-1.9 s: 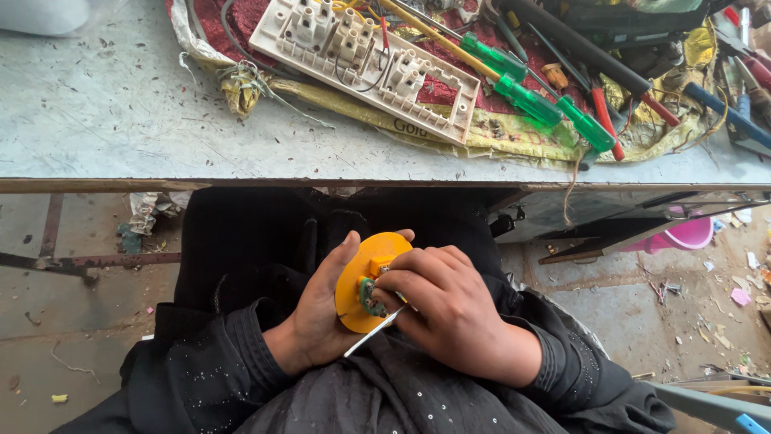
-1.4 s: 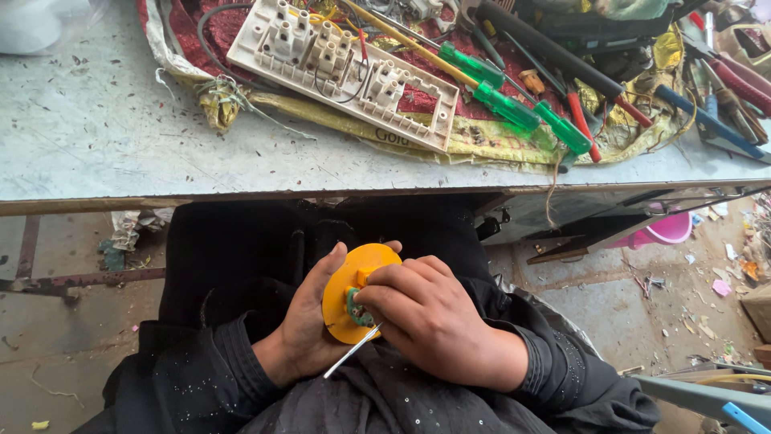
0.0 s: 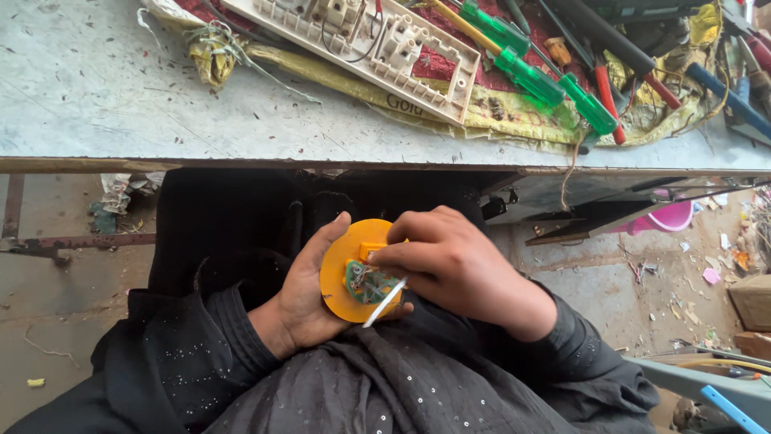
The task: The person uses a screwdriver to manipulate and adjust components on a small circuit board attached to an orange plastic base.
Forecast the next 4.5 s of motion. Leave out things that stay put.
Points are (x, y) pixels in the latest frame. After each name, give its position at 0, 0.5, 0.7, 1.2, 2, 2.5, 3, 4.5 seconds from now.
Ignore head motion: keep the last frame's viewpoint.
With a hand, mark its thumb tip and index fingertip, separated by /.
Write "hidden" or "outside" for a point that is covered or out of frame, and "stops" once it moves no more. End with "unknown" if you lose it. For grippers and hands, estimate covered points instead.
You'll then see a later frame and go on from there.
orange round base with green circuit board: (361, 270) (362, 280) (366, 285) (400, 291) (370, 247) (366, 248) (363, 246) (309, 213)
green-handled screwdriver: (395, 292) (399, 315) (417, 294) (450, 278) (507, 119) (446, 209) (433, 219) (367, 254)
left hand: (339, 212)/(399, 236) (355, 221)/(404, 250) (365, 229)/(411, 260) (400, 234)/(436, 272) (335, 184)/(404, 219) (345, 186)/(399, 223) (340, 183)/(401, 219) (265, 179)/(333, 158)
right hand: (387, 276)/(374, 260) (392, 301)/(373, 283) (397, 299)/(384, 284) (433, 300)/(415, 285) (493, 135)/(507, 115) (456, 235)/(434, 189) (442, 246)/(423, 203) (414, 287)/(374, 250)

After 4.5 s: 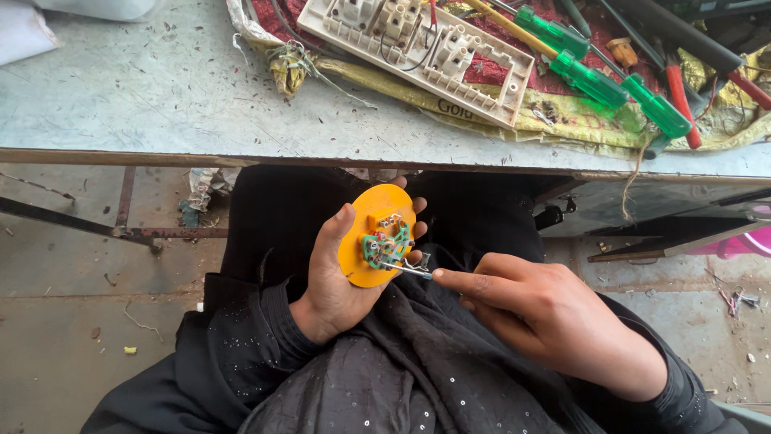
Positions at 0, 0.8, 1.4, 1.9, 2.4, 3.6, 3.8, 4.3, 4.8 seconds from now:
orange round base with green circuit board: (377, 235) (373, 235) (373, 234) (378, 232) (371, 234) (384, 240) (384, 241) (395, 250) (397, 253)
green-handled screwdriver: (430, 276) (430, 274) (452, 268) (458, 263) (455, 271) (459, 267) (460, 262) (429, 310) (416, 318)
left hand: (341, 205)/(400, 184) (349, 212)/(393, 186) (359, 214)/(385, 191) (367, 207)/(395, 190) (358, 203)/(387, 195) (371, 208)/(405, 200) (365, 204)/(405, 199) (370, 210)/(420, 211) (376, 214)/(425, 212)
right hand: (476, 311)/(437, 273) (477, 309)/(437, 271) (477, 296)/(440, 259) (486, 284)/(467, 249) (464, 289)/(463, 265) (470, 287)/(467, 248) (482, 280)/(463, 255) (410, 288)/(413, 263) (414, 294)/(403, 268)

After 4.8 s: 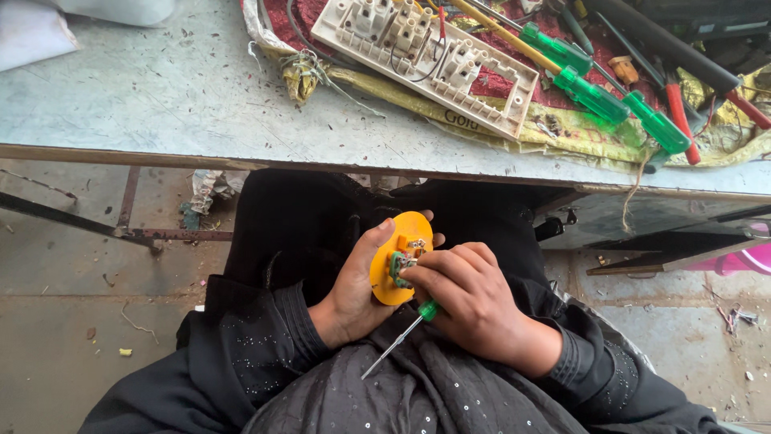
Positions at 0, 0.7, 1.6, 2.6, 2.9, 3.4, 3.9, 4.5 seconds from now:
orange round base with green circuit board: (401, 258) (398, 259) (416, 257) (392, 255) (394, 256) (400, 265) (388, 256) (358, 242)
green-handled screwdriver: (419, 321) (402, 309) (424, 307) (505, 254) (429, 291) (431, 301) (447, 243) (455, 294)
left hand: (382, 219)/(428, 219) (380, 221)/(424, 221) (403, 216)/(446, 222) (356, 212)/(423, 211) (367, 221)/(421, 212) (374, 224)/(434, 218) (354, 213)/(417, 210) (311, 213)/(380, 188)
right hand: (417, 298)/(408, 272) (417, 298)/(404, 271) (438, 302)/(422, 273) (500, 254)/(492, 224) (414, 297)/(423, 267) (415, 297)/(422, 280) (441, 258)/(438, 238) (480, 312)/(453, 282)

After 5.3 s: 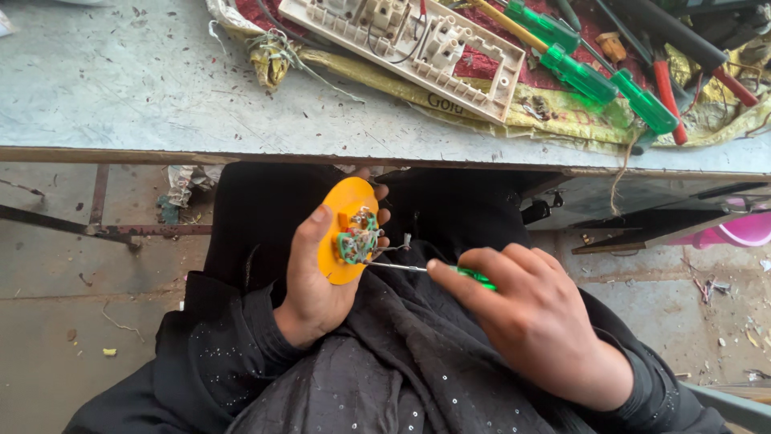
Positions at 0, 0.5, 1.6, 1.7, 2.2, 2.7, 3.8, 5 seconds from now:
orange round base with green circuit board: (348, 230) (345, 227) (380, 247) stops
green-handled screwdriver: (448, 272) (445, 277) (412, 319) (410, 322) (414, 320) (413, 316) (410, 315) (555, 163)
left hand: (321, 211)/(366, 177) (305, 205)/(358, 165) (344, 206)/(403, 197) (347, 205)/(404, 197) (349, 204)/(409, 197) (353, 203)/(412, 199) (351, 202)/(410, 200) (343, 201)/(408, 200)
right hand: (477, 298)/(437, 264) (458, 300)/(438, 254) (407, 296)/(402, 269) (403, 296)/(404, 274) (410, 296)/(404, 267) (409, 297)/(405, 268) (408, 293)/(398, 260) (540, 155)/(560, 117)

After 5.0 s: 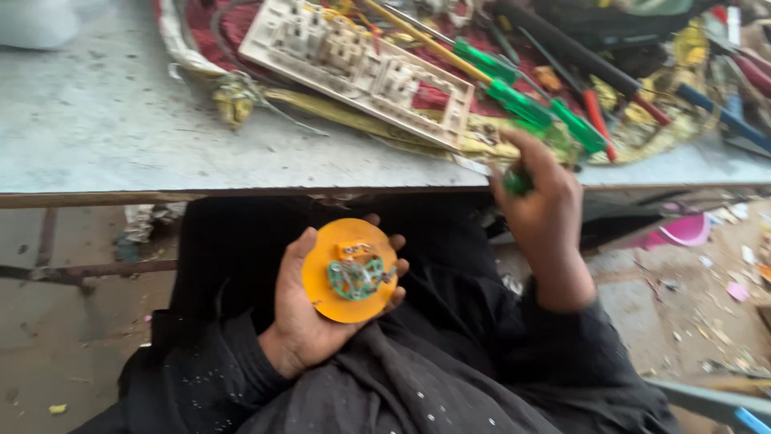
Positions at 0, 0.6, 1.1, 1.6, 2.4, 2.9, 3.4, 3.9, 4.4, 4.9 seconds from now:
orange round base with green circuit board: (349, 270) (340, 264) (313, 253) (312, 255) (321, 258) (323, 261) (320, 259) (328, 265) (333, 267) (332, 269)
green-handled screwdriver: (504, 177) (413, 292) (409, 281) (418, 295) (430, 287) (426, 277) (418, 283) (424, 272) (398, 328) (392, 320)
left hand: (306, 225)/(371, 220) (294, 222)/(362, 215) (258, 226)/(330, 204) (258, 228)/(333, 207) (287, 246)/(334, 202) (295, 242)/(336, 209) (284, 239)/(331, 207) (283, 234)/(344, 213) (287, 238)/(351, 211) (283, 239)/(354, 213)
right hand: (490, 171)/(504, 135) (394, 291)/(389, 266) (415, 308)/(399, 273) (438, 307)/(405, 282) (446, 285)/(413, 281) (449, 297)/(412, 265) (420, 305)/(414, 261) (435, 273)/(423, 265) (374, 305)/(375, 283) (374, 298)/(367, 267)

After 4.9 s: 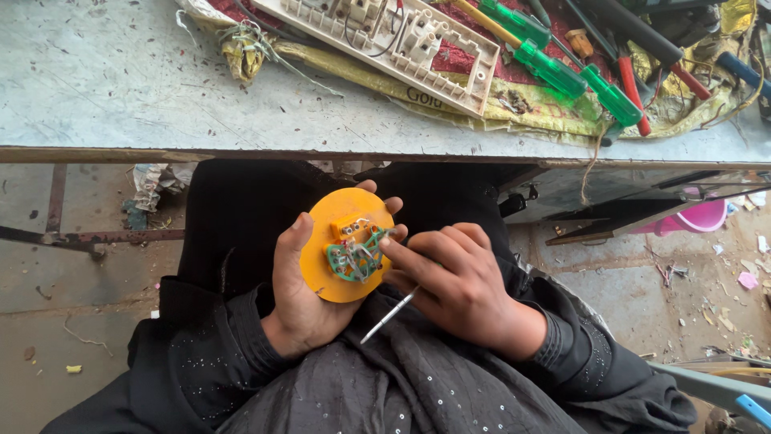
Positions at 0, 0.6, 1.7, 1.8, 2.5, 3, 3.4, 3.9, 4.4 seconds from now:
orange round base with green circuit board: (347, 245) (357, 253) (365, 256) (367, 256) (369, 260) (371, 258) (378, 268) (375, 264) (373, 263)
green-handled screwdriver: (407, 299) (424, 326) (426, 326) (425, 324) (418, 329) (415, 323) (431, 335) (421, 329) (421, 327)
left hand: (298, 211)/(370, 187) (305, 223)/(386, 192) (325, 213)/(399, 203) (326, 213)/(400, 205) (329, 210)/(404, 211) (336, 208)/(407, 215) (351, 215)/(418, 227) (349, 211)/(413, 222) (347, 211)/(413, 221)
right hand: (388, 276)/(383, 244) (390, 292)/(397, 276) (399, 300)/(397, 278) (399, 297)/(395, 278) (405, 304)/(392, 286) (403, 300)/(392, 281) (422, 314)/(401, 297) (414, 312)/(399, 294) (420, 309)/(396, 287)

